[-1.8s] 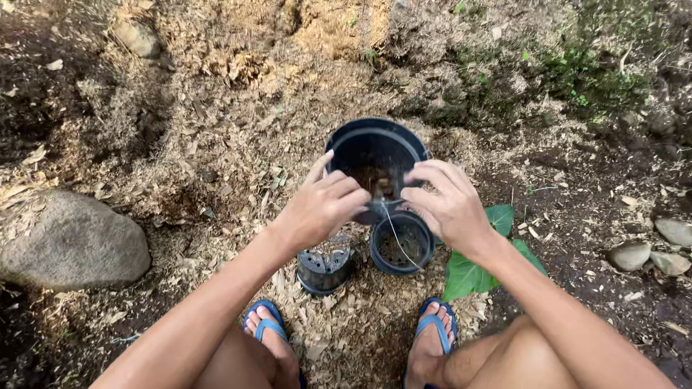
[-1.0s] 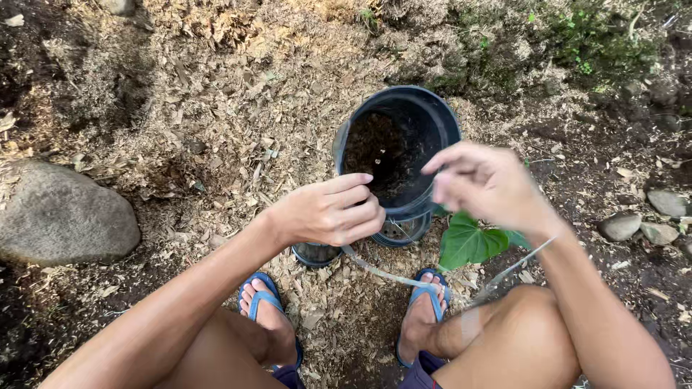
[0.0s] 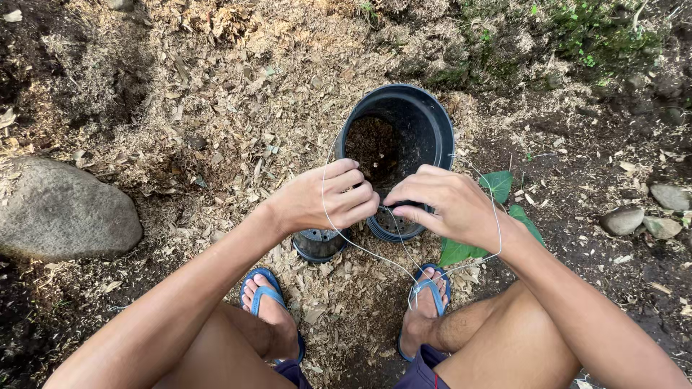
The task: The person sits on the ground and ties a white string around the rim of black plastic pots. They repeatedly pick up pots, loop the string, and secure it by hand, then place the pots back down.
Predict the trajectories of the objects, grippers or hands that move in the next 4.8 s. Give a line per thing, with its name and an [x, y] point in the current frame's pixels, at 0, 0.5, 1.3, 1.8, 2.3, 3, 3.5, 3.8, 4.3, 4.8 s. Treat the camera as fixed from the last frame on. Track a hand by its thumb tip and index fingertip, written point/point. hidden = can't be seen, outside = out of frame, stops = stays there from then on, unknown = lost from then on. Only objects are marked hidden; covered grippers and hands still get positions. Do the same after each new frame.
large black plastic pot: [395, 147] [400, 154] [368, 154] [372, 153] [363, 174] [363, 198] [372, 208] [399, 201] [377, 199] [375, 204]
thin white wire hanger: [411, 272] [419, 255] [429, 68] [419, 100] [437, 83] [373, 97] [405, 96] [379, 93] [368, 99] [366, 105]
left hand: [360, 205]/[368, 196] [364, 212]/[369, 206] [350, 201]/[354, 197] [362, 205]/[366, 198] [368, 192]/[362, 180] [377, 193]/[369, 189] [388, 178]/[383, 174] [382, 167]/[379, 169] [376, 181]/[370, 181] [373, 185]/[362, 185]
right hand: [397, 216]/[392, 201] [392, 222]/[397, 209] [386, 193]/[389, 182] [402, 174]/[408, 173] [405, 175]/[405, 184] [400, 174]/[396, 183] [413, 166]/[405, 173] [415, 163]/[407, 163] [400, 184]/[400, 184] [390, 193]/[396, 192]

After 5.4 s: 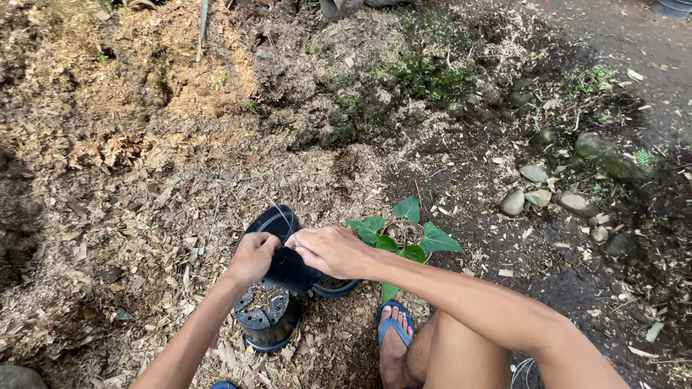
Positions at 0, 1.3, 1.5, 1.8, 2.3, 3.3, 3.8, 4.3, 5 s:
large black plastic pot: [281, 252] [298, 265] [300, 258] [266, 256] [303, 287] [286, 262] [293, 268] [302, 281] [277, 273]
thin white wire hanger: [243, 192] [235, 196] [246, 191] [261, 178] [304, 187] [273, 215] [259, 195] [251, 200] [238, 207]
left hand: [277, 238]/[279, 252] [295, 273]/[286, 269] [296, 268]/[286, 266] [262, 253]/[256, 246] [284, 306]/[288, 293] [268, 282]/[269, 268] [258, 275]/[259, 266] [193, 244]/[188, 243] [281, 281]/[282, 267]
right hand: [302, 253]/[295, 247] [302, 256]/[312, 253] [304, 255]/[316, 254] [302, 251]/[311, 257] [328, 196]/[332, 204] [344, 251]/[331, 227] [332, 247]/[328, 243] [301, 267]/[303, 262] [301, 268]/[300, 263]

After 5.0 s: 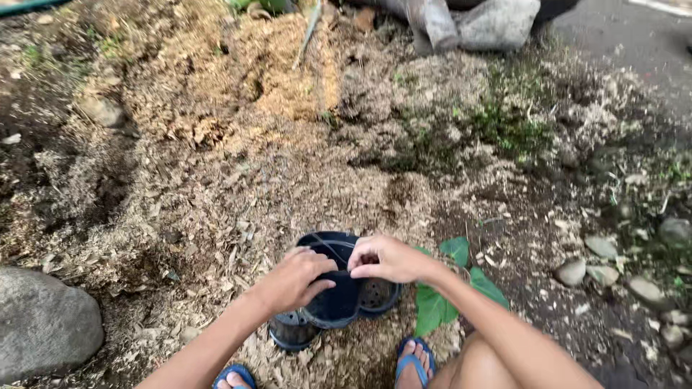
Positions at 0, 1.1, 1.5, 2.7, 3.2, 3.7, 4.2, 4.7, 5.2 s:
large black plastic pot: [329, 279] [345, 298] [343, 297] [348, 298] [321, 287] [313, 260] [317, 284] [318, 279] [321, 284]
thin white wire hanger: [308, 211] [307, 231] [300, 225] [324, 217] [312, 211] [331, 196] [323, 195] [319, 189] [317, 192]
left hand: [331, 287]/[333, 274] [341, 300]/[342, 287] [341, 305]/[346, 289] [345, 291]/[341, 282] [347, 278]/[340, 269] [348, 264]/[344, 255] [344, 264]/[341, 254] [329, 247]/[327, 246] [334, 255]/[334, 249]
right hand: [352, 280]/[351, 274] [356, 289]/[360, 288] [359, 292]/[364, 291] [355, 275]/[360, 283] [353, 265]/[356, 272] [355, 247]/[356, 260] [353, 245]/[357, 253] stops

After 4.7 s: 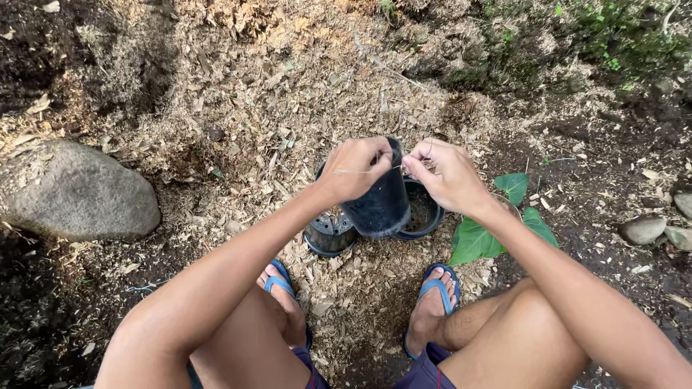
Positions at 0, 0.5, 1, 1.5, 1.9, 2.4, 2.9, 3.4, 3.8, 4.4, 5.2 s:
large black plastic pot: [370, 191] [372, 197] [383, 205] [375, 201] [369, 193] [381, 201] [387, 187] [392, 200] [418, 189] [406, 154] [424, 149]
thin white wire hanger: [389, 86] [387, 90] [357, 128] [374, 111] [384, 103] [384, 88] [396, 83] [436, 75] [514, 62] [331, 81] [427, 54]
left hand: [388, 159]/[385, 157] [392, 169]/[393, 162] [396, 178]/[392, 172] [391, 181]/[388, 175] [393, 181]/[392, 174] [398, 179]/[397, 174] [398, 190]/[399, 168] [391, 206]/[404, 194] [383, 198]/[403, 188] [357, 178]/[376, 167] [373, 154]/[372, 118]
right hand: [407, 162]/[414, 166] [412, 159]/[416, 168] [414, 156]/[415, 165] [408, 162]/[417, 172] [414, 157]/[413, 166] [421, 154]/[417, 166] [427, 146]/[429, 155] [453, 130]/[451, 150] [525, 131]/[525, 149] [462, 154]/[480, 159] [467, 153]/[465, 173]

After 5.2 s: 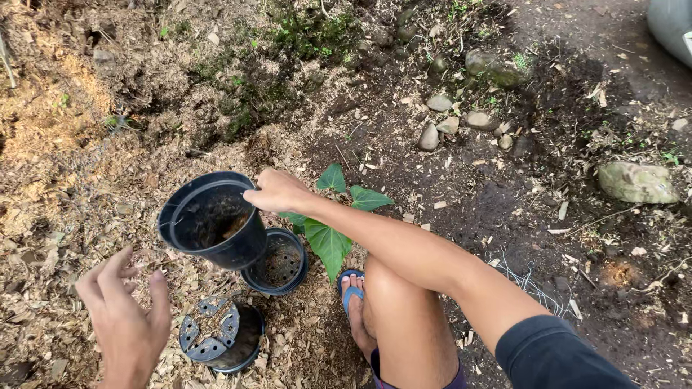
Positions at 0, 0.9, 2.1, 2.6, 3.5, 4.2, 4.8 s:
large black plastic pot: [214, 221] [141, 258] [194, 273] [213, 293] [211, 291] [189, 288] [201, 278]
thin white wire hanger: [135, 157] [105, 158] [176, 193] [163, 209] [167, 228] [156, 206] [166, 199]
left hand: [159, 274]/[127, 247] [166, 286]/[166, 273] [176, 295]/[170, 279] [187, 303]/[184, 291] [213, 316]/[212, 303] [226, 295]/[219, 295] [211, 290]/[214, 279]
right hand: [251, 196]/[264, 210] [198, 243]/[202, 220] [206, 267]/[203, 266] [213, 271]/[217, 267] [230, 283]/[232, 274] [235, 259]/[243, 249] [231, 253]/[243, 254]

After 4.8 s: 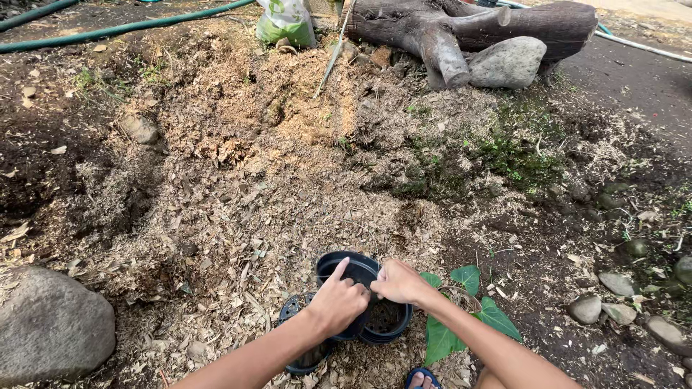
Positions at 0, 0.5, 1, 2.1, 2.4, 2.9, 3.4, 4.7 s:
large black plastic pot: [348, 290] [371, 301] [342, 288] [342, 288] [344, 288] [350, 291] [348, 297] [355, 288]
thin white wire hanger: [368, 221] [373, 222] [378, 204] [378, 196] [380, 193] [375, 196] [378, 196] [385, 201]
left hand: [352, 304]/[357, 297] [367, 294]/[364, 287] [362, 283]/[358, 278] [353, 268]/[355, 272] [346, 273]/[350, 279] [351, 282]/[353, 280] [358, 279]/[361, 281] [358, 281]/[354, 276]
right hand: [377, 287]/[384, 295] [373, 275]/[380, 287] [368, 267]/[374, 283] [370, 261]/[364, 270] [372, 261]/[366, 274] [371, 263]/[367, 278] [374, 258]/[368, 273] [379, 255]/[375, 269]

